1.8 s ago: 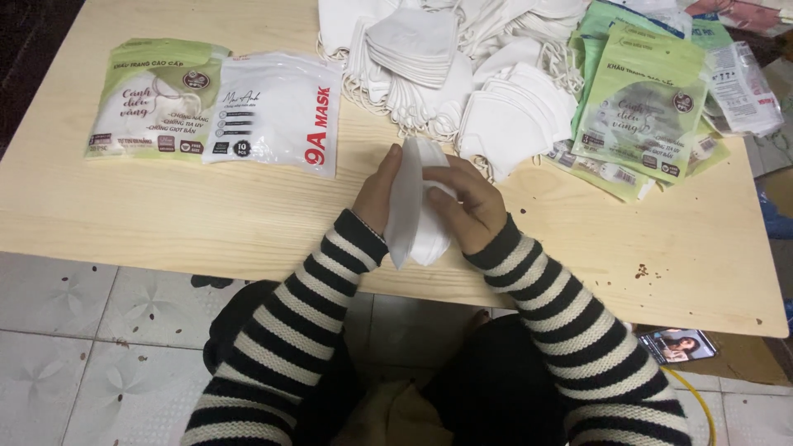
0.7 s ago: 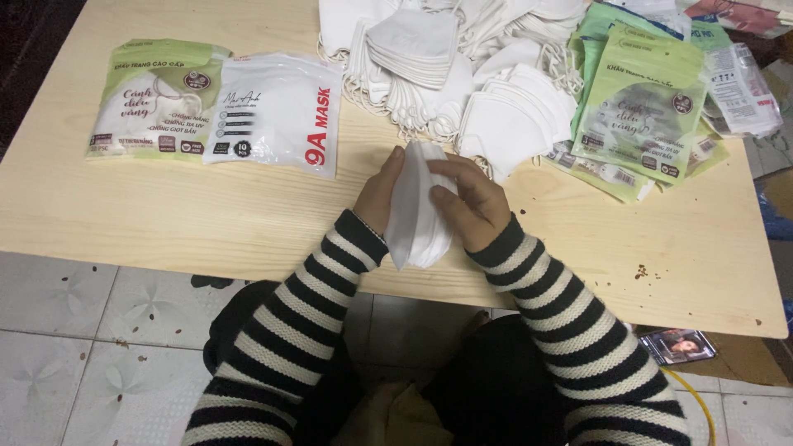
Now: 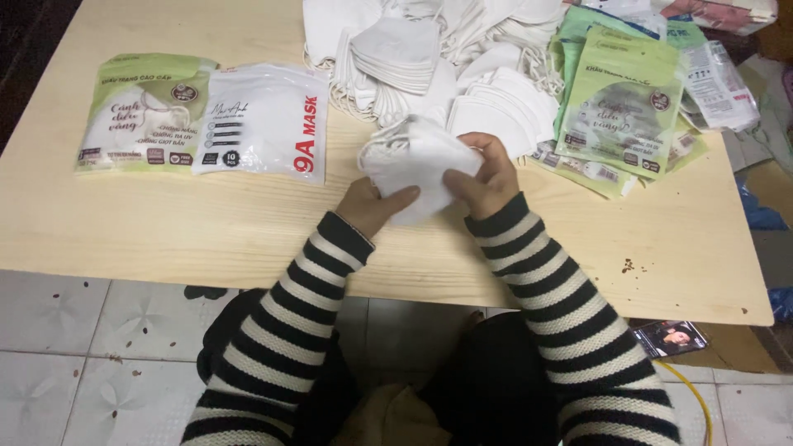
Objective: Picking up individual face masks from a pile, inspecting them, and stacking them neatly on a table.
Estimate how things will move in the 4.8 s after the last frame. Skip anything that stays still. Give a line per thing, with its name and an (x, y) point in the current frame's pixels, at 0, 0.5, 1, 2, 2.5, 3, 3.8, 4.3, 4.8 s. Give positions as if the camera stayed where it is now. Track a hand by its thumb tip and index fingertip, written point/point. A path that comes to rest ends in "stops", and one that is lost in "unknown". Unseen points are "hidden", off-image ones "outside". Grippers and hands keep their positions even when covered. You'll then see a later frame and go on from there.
bundle of white face masks: (419, 167) (415, 174) (343, 114) (324, 105) (326, 106) (389, 136) (469, 210) (518, 183) (471, 204)
light green plastic mask pouch: (622, 102) (622, 102) (627, 99) (602, 135) (401, 252) (401, 252) (401, 252) (381, 238) (374, 227)
left hand: (431, 186)/(417, 179) (385, 195)/(387, 167) (360, 144)/(350, 135) (340, 140)/(343, 132) (336, 142)/(342, 133) (380, 176)/(382, 178) (447, 229)/(434, 205) (457, 253)/(456, 212) (422, 210)/(414, 219)
right hand: (447, 171)/(463, 139) (433, 158)/(435, 137) (578, 176)/(595, 147) (553, 135)/(561, 113) (426, 239)/(425, 209) (504, 359)/(484, 333) (472, 219)/(473, 199) (516, 185)/(536, 163) (463, 206)/(476, 174)

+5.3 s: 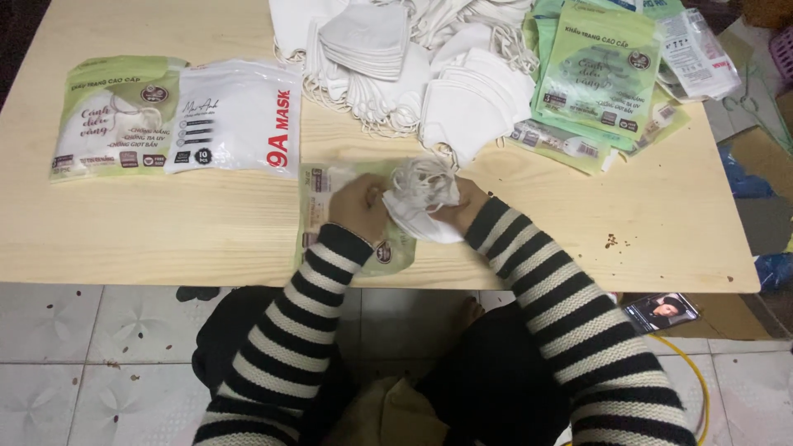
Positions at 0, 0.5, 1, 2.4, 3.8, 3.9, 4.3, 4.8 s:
bundle of white face masks: (424, 202) (419, 217) (353, 231) (95, 140) stops
light green plastic mask pouch: (356, 219) (334, 208) (366, 223) (99, 122) stops
fanned stack of white masks: (364, 42) (364, 42) (364, 42) (364, 42) (364, 42) (364, 42) (364, 42) outside
white folded face mask: (461, 121) (461, 121) (461, 121) (457, 118) (412, 173) (399, 186) (403, 213) (417, 223)
left hand: (383, 192)/(388, 182) (392, 200)/(397, 170) (447, 246)/(462, 211) (209, 189)/(187, 118) (393, 166)/(382, 149) (390, 169)/(387, 160) (409, 198)/(422, 185) (398, 226)/(417, 203)
right hand: (416, 208)/(415, 187) (396, 206)/(395, 192) (393, 215)/(389, 193) (476, 134)/(483, 120) (430, 160)/(435, 149) (405, 170)/(412, 160) (406, 99)/(403, 61) (405, 5)/outside

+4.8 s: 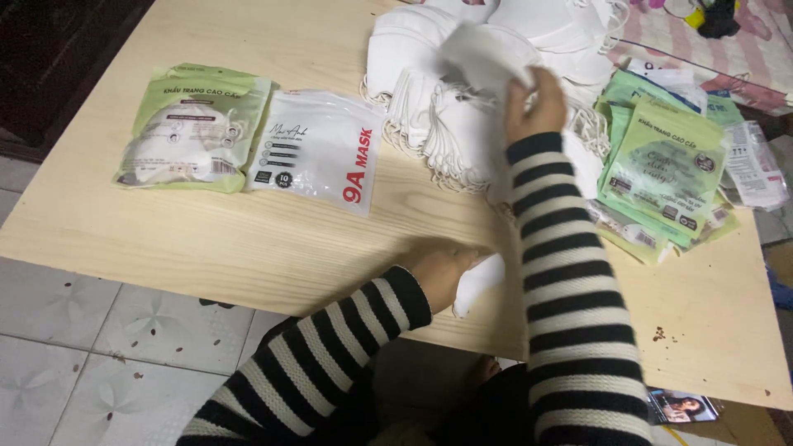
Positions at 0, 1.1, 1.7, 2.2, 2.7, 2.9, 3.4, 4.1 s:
fanned stack of white masks: (486, 59) (532, 196) (542, 203) (531, 185) stops
white folded face mask: (478, 280) (470, 248) (466, 244) (472, 247) (470, 249) (468, 245) (459, 244) (454, 237)
white folded face mask: hidden hidden hidden hidden (539, 184) (539, 184) (539, 190) (523, 234)
left hand: (455, 277)/(477, 259) (452, 231)/(458, 212) (449, 226)/(447, 209) (452, 228)/(452, 210) (448, 221)/(448, 213) (449, 216)/(448, 212) (438, 217)/(438, 216) (438, 209)/(437, 206)
right hand: (519, 80)/(524, 70) (529, 208)/(570, 169) (538, 211)/(571, 183) (531, 191)/(559, 169) (539, 194)/(565, 163) (546, 195)/(566, 166) (566, 187)/(567, 184) (536, 201)/(541, 181)

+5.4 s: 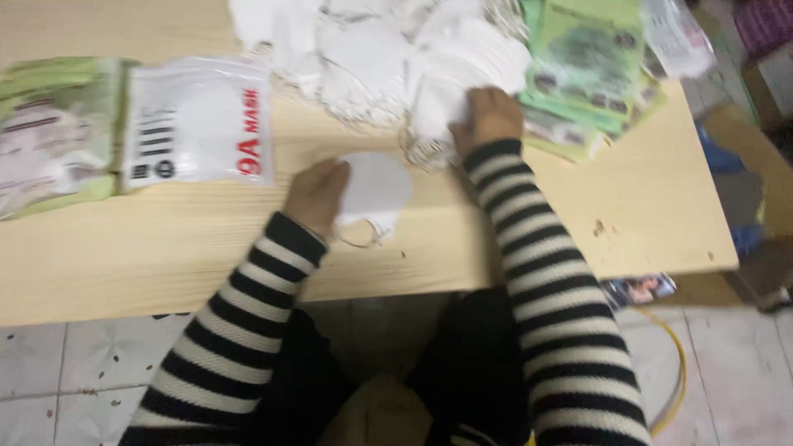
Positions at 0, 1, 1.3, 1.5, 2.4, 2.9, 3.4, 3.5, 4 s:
white folded face mask: (446, 114) (361, 189) (360, 191) (368, 190) (368, 194) (369, 195) (356, 193) (351, 205) hidden
white folded face mask: hidden hidden hidden hidden (434, 115) (440, 119) (417, 130) (394, 152) (363, 190)
left hand: (347, 167)/(348, 178) (337, 157)/(346, 159) (328, 165)/(337, 163) (337, 164)/(347, 160) (345, 166)/(353, 160) (344, 166)/(353, 161) (333, 161)/(341, 158) (330, 157)/(338, 161) (342, 160)/(351, 157)
right hand: (455, 126)/(470, 94) (372, 151)/(380, 150) (367, 155)/(371, 150) (380, 146)/(388, 137) (444, 126)/(461, 90) (476, 111)/(466, 116) (440, 100)/(444, 88) (406, 119)/(414, 112) (363, 161)/(370, 155)

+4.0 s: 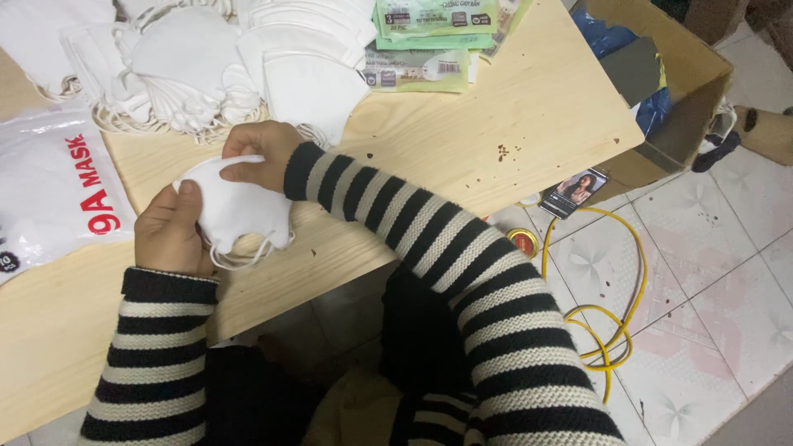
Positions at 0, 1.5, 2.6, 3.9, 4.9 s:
white folded face mask: (239, 202) (257, 199) hidden hidden hidden
white folded face mask: hidden (303, 95) (254, 197) hidden hidden
left hand: (191, 181)/(206, 173) (205, 183)/(212, 176) (209, 183)/(214, 174) (208, 182)/(217, 173) (227, 199)/(227, 172)
right hand: (222, 173)/(229, 162) (313, 107)/(321, 77) (247, 166)/(248, 157) (270, 161)/(272, 152) (328, 103)/(337, 60)

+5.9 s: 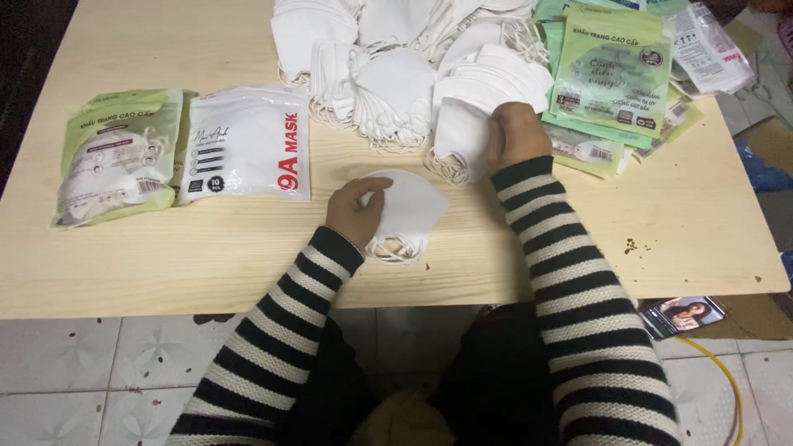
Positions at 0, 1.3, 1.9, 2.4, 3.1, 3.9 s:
white folded face mask: (466, 134) (402, 206) hidden hidden hidden hidden
white folded face mask: hidden (468, 135) (408, 191) (404, 200) (403, 200) hidden
white folded face mask: hidden hidden hidden hidden (463, 136) (441, 158)
left hand: (380, 192)/(391, 181) (372, 180)/(372, 174) (363, 172)/(373, 167) (373, 176)/(380, 174) stops
right hand: (495, 120)/(496, 117) (492, 135)/(500, 120) (430, 169)/(430, 160) (417, 168)/(415, 166) (488, 144)/(501, 121) (466, 140)/(475, 121)

